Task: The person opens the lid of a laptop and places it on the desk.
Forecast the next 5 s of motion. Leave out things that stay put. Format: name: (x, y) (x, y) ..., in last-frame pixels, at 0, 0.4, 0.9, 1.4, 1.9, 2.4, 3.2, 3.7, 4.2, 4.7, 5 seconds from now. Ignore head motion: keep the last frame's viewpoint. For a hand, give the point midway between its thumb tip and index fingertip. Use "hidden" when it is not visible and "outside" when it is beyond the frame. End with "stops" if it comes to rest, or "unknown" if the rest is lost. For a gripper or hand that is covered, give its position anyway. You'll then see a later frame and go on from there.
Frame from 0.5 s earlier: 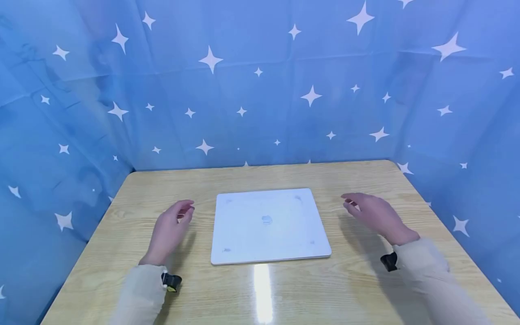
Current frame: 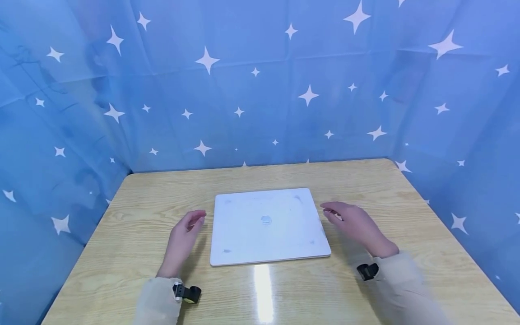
left hand: (210, 215) (209, 216) (216, 218) (223, 224) (228, 236) (231, 243) stops
right hand: (330, 210) (315, 208) (300, 199) (287, 205) (272, 220) (268, 228) (258, 249) stops

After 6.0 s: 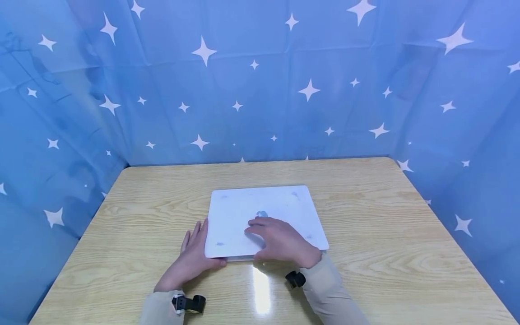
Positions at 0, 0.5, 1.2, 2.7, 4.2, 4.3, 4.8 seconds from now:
right hand: (257, 247) (259, 247) (259, 242) (258, 234) (262, 224) stops

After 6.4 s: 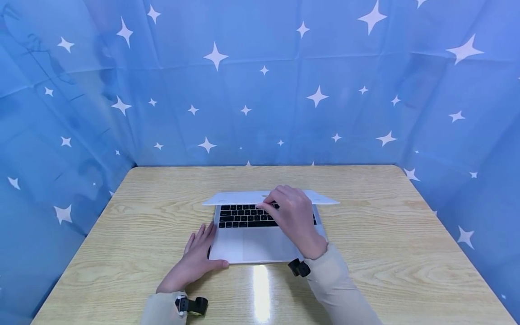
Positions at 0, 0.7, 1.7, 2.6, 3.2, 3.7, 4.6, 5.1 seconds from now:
silver laptop: (270, 221) (270, 221) (269, 220) (269, 217) (269, 214) (269, 212) (268, 206) (268, 204)
right hand: (267, 207) (267, 200) (266, 187) (269, 180) (269, 174) (268, 166) (268, 152) (267, 146)

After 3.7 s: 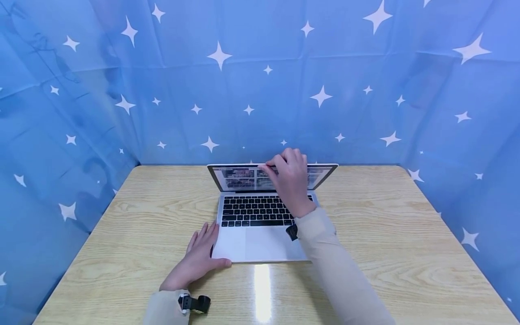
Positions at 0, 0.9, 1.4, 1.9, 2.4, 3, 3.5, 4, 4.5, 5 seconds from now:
silver laptop: (271, 212) (271, 206) (270, 204) (270, 202) stops
right hand: (270, 166) (271, 152) (270, 146) (270, 146) (272, 145) (270, 149) (267, 148) (267, 146) (266, 144) (266, 141)

